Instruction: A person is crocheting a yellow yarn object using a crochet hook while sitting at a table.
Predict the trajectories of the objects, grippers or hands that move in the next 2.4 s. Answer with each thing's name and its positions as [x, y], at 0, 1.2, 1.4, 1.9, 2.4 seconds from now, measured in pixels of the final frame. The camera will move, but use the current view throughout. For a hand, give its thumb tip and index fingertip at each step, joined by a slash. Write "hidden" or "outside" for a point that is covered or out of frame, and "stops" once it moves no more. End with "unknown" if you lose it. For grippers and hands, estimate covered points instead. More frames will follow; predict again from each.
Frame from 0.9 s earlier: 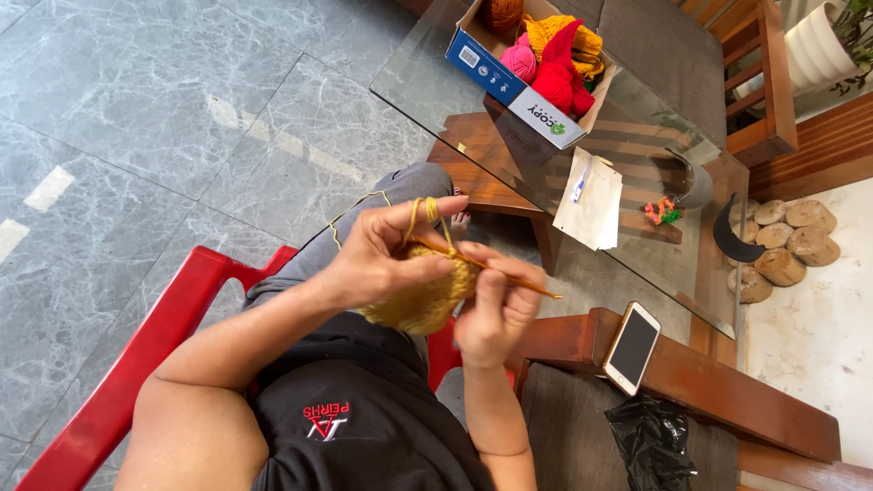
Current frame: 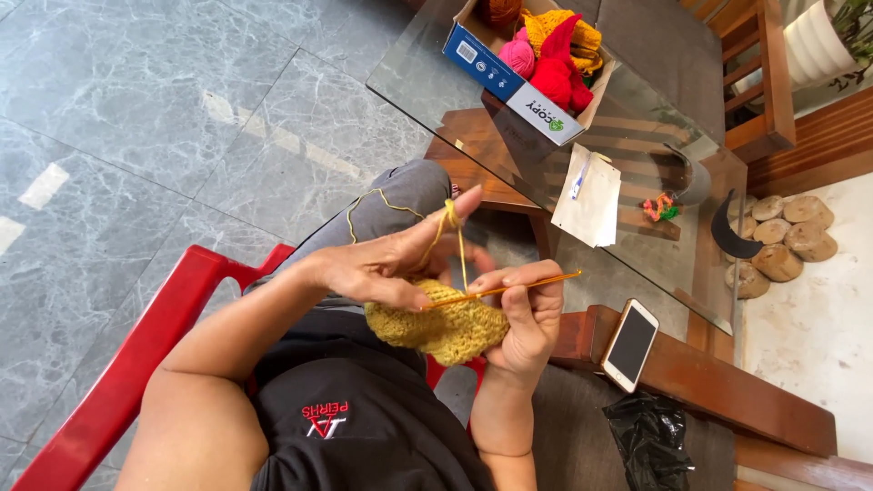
yellow crocheted piece: [436, 325] [408, 306] [406, 302] [415, 287] [401, 299]
orange-gold crochet hook: [502, 289] [514, 263] [520, 271] [481, 322] [522, 308]
left hand: [427, 313]/[479, 195] [443, 283]/[462, 191] [436, 273]/[458, 192] [436, 256]/[442, 180] [431, 262]/[449, 205]
right hand: [517, 287]/[513, 286] [535, 263]/[526, 259] [536, 271]/[530, 268] [466, 292]/[470, 300] [522, 309]/[527, 308]

